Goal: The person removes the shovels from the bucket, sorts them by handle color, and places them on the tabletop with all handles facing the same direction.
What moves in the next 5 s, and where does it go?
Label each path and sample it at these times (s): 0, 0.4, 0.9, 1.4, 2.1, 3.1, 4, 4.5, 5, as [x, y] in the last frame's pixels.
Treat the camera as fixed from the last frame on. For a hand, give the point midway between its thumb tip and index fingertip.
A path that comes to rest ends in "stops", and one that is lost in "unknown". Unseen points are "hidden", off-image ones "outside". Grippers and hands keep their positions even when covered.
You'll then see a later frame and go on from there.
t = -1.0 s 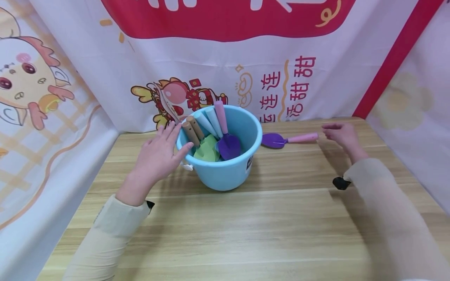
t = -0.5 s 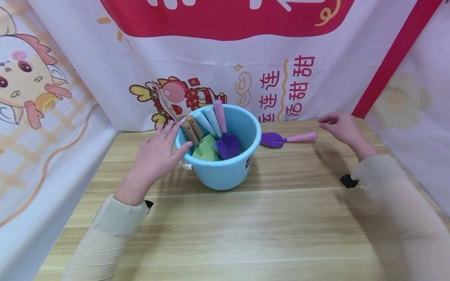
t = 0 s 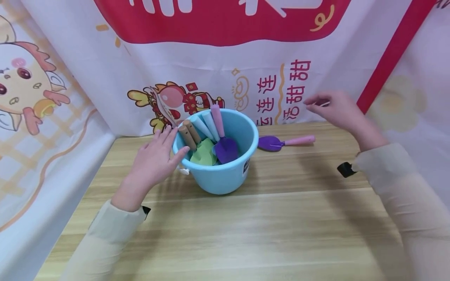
right hand: [300, 106] [283, 99] [264, 96] [239, 104] [220, 112] [210, 112] [214, 113] [218, 114] [220, 116]

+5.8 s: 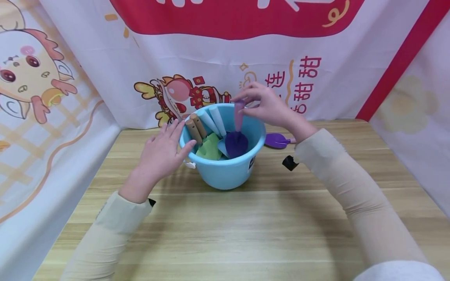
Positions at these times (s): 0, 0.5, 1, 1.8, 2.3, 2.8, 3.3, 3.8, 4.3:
purple shovel with pink handle: [238, 130] [241, 123] [247, 116] [260, 99] [277, 81] [300, 74] [316, 77] [334, 83] [352, 95]
right hand: [233, 106] [239, 99] [252, 88] [276, 70] [309, 49] [339, 43] [355, 49] [375, 56] [392, 74]

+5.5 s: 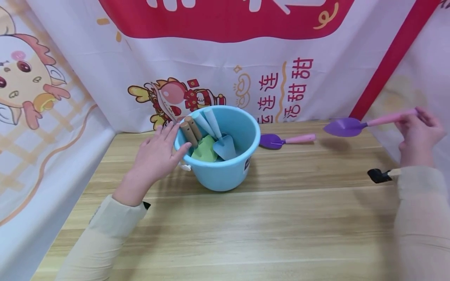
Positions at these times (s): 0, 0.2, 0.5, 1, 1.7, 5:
purple shovel with pink handle: [371, 123] [371, 127] [368, 132] [360, 136] [350, 140] [345, 144]
right hand: [402, 111] [401, 116] [396, 121] [387, 125] [374, 129] [369, 114]

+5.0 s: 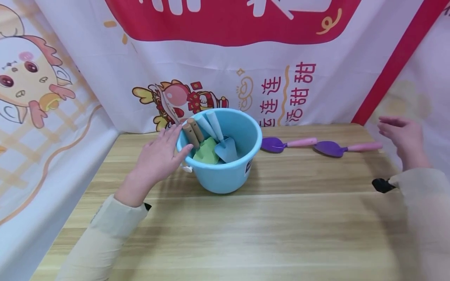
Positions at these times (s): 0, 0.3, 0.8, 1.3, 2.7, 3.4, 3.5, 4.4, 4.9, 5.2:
right hand: [372, 119] [366, 106] [346, 92] [309, 89] [222, 105] [211, 111] [210, 112] [207, 117] [210, 116] [212, 118]

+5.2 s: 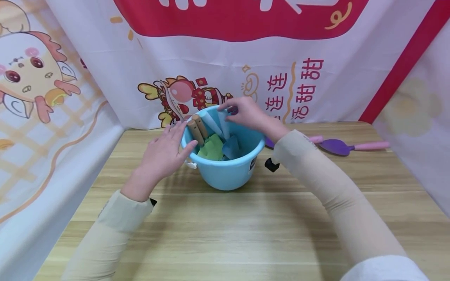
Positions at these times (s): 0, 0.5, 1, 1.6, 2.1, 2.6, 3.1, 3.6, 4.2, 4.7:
light blue shovel: [227, 137] [231, 138] [232, 134] [235, 125] [238, 120] [247, 107] [262, 105] [286, 99] [307, 97] [316, 99]
right hand: [217, 114] [219, 118] [225, 111] [233, 98] [243, 93] [264, 81] [290, 75] [320, 75] [345, 81] [352, 87]

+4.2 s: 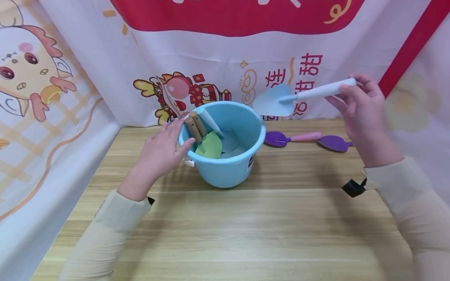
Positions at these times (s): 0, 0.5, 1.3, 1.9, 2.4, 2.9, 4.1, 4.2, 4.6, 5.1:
light blue shovel: [303, 95] [313, 97] [313, 122] [302, 142] [297, 153] [294, 160] [290, 165] stops
right hand: [341, 79] [349, 85] [345, 112] [327, 132] [320, 142] [315, 149] [312, 158] [311, 159] [312, 161] [311, 165]

